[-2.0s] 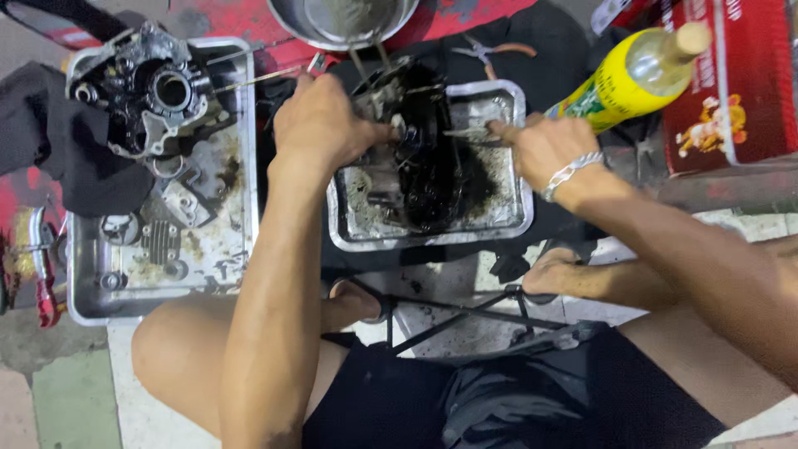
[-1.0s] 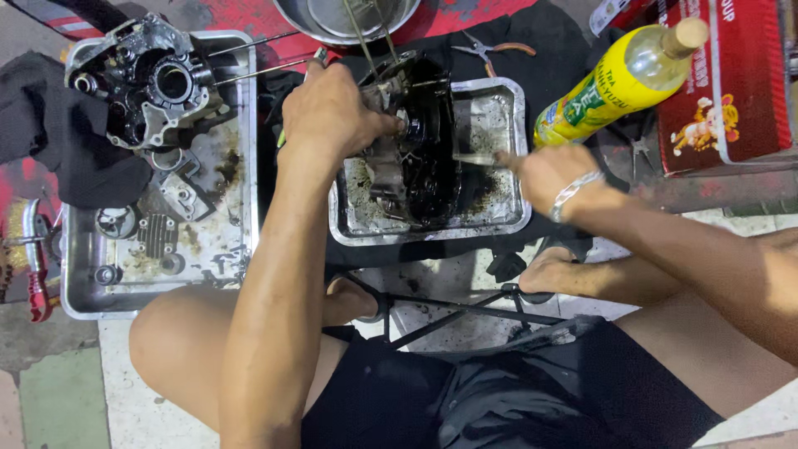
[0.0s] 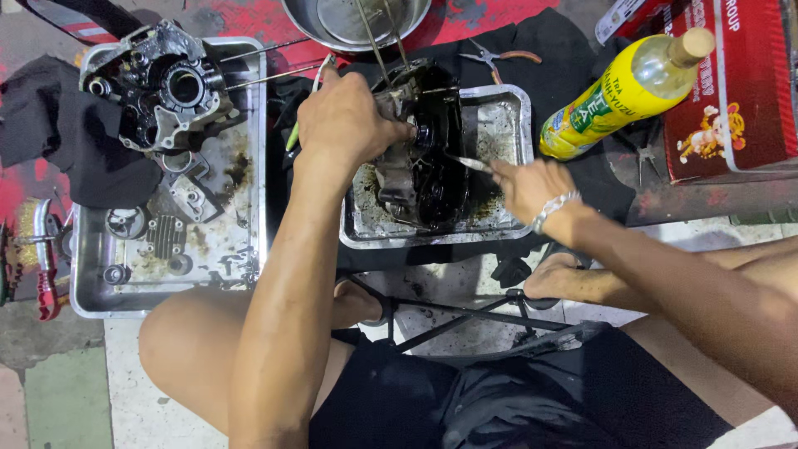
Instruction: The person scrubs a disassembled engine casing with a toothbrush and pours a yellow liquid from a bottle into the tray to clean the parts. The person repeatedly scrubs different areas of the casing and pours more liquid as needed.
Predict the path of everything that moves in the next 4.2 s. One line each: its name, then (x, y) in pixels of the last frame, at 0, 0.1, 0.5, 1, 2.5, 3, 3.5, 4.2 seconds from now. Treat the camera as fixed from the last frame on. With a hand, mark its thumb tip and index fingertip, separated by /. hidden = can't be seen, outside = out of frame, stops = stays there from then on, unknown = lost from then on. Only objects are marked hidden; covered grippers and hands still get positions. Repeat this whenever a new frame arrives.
black oily engine casing half: (421, 148) (420, 148) (424, 154) (421, 151) (459, 137) (436, 128) (441, 133) (452, 129)
dirty white toothbrush: (478, 165) (478, 176) (488, 149) (491, 168) (463, 219) (477, 197) (500, 163) (494, 168)
left hand: (410, 137)/(358, 102) (411, 137)/(358, 102) (411, 140)/(361, 101) (412, 138)/(362, 102) (502, 57)/outside (402, 182)/(370, 128) (410, 176)/(383, 119) (436, 188)/(413, 129)
right hand: (502, 184)/(489, 167) (503, 187)/(492, 172) (525, 163)/(504, 147) (532, 177)/(514, 162) (486, 233)/(482, 231) (501, 207)/(490, 195) (521, 179)/(515, 163) (509, 188)/(504, 177)

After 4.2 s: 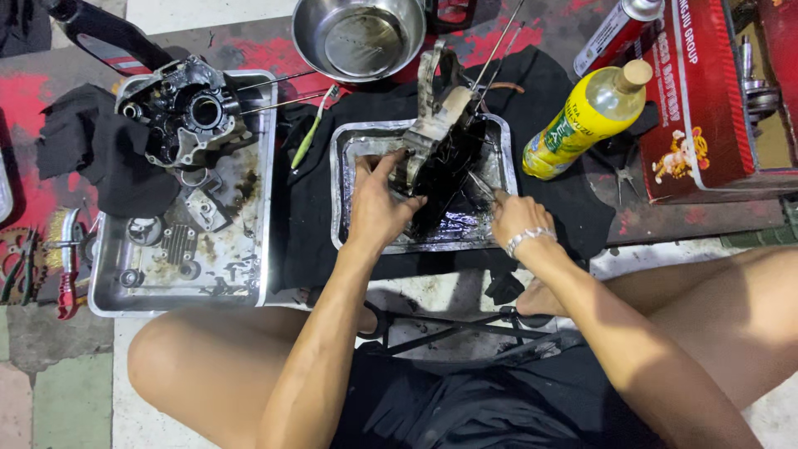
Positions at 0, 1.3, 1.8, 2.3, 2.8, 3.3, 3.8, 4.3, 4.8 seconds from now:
dirty white toothbrush: (485, 188) (505, 199) (478, 199) (484, 197) (478, 192) (488, 198) (494, 178) (495, 179) (486, 198)
right hand: (499, 207)/(495, 198) (512, 217)/(508, 203) (491, 216)/(487, 204) (501, 209)/(493, 196) (489, 203)/(482, 191) (507, 210)/(495, 196) (527, 195)/(508, 174) (519, 195)/(508, 178) (511, 218)/(494, 199)

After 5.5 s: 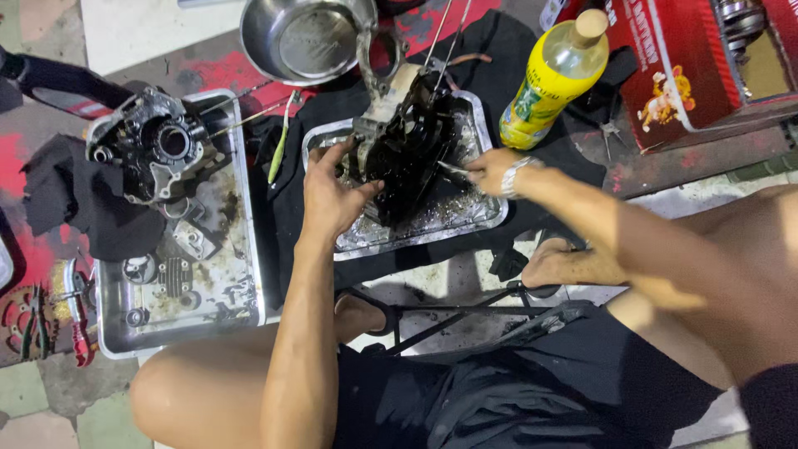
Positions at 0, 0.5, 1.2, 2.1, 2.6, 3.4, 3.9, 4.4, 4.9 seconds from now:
black oily engine casing half: (404, 135) (404, 142) (401, 139) (392, 176) (390, 172) stops
dirty white toothbrush: (458, 170) (476, 172) (453, 163) (459, 173) (486, 159) (469, 172) (409, 182) (436, 205) (517, 146)
yellow-labelled plastic tea bottle: (550, 84) (550, 84) (550, 84) (550, 84) (550, 84) (550, 84) (550, 84) (546, 87) (610, 70)
left hand: (381, 189)/(351, 142) (378, 192)/(349, 145) (381, 193)/(353, 141) (338, 189)/(336, 167) (325, 188)/(315, 170) (416, 214)/(403, 198) (425, 235)/(422, 218) (439, 258)/(435, 234) (535, 185)/(514, 168)
right hand: (471, 178)/(467, 169) (499, 177)/(495, 169) (480, 180)/(471, 170) (487, 193)/(483, 177) (507, 182)/(512, 173) (483, 198)/(485, 192) (479, 199)/(491, 189) (526, 132)/(568, 96) (572, 116)/(633, 69)

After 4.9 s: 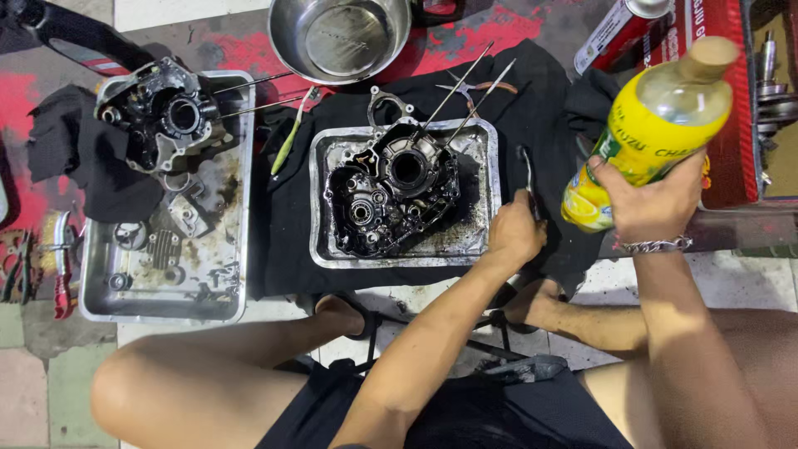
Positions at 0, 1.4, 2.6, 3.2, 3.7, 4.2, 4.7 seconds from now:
black oily engine casing half: (391, 186) (358, 162) (364, 162) (362, 167) (365, 157) stops
yellow-labelled plastic tea bottle: (642, 137) (543, 277) (480, 290) (486, 325) (477, 313) (449, 322) (446, 317)
left hand: (545, 226)/(527, 204) (346, 185)/(314, 153) (354, 188)/(322, 157) stops
right hand: (595, 167)/(669, 130) (507, 274)/(515, 227) (449, 277)/(467, 242) (452, 292)/(458, 276) (434, 279)/(439, 264) (415, 305)/(423, 279) (416, 299)/(423, 278)

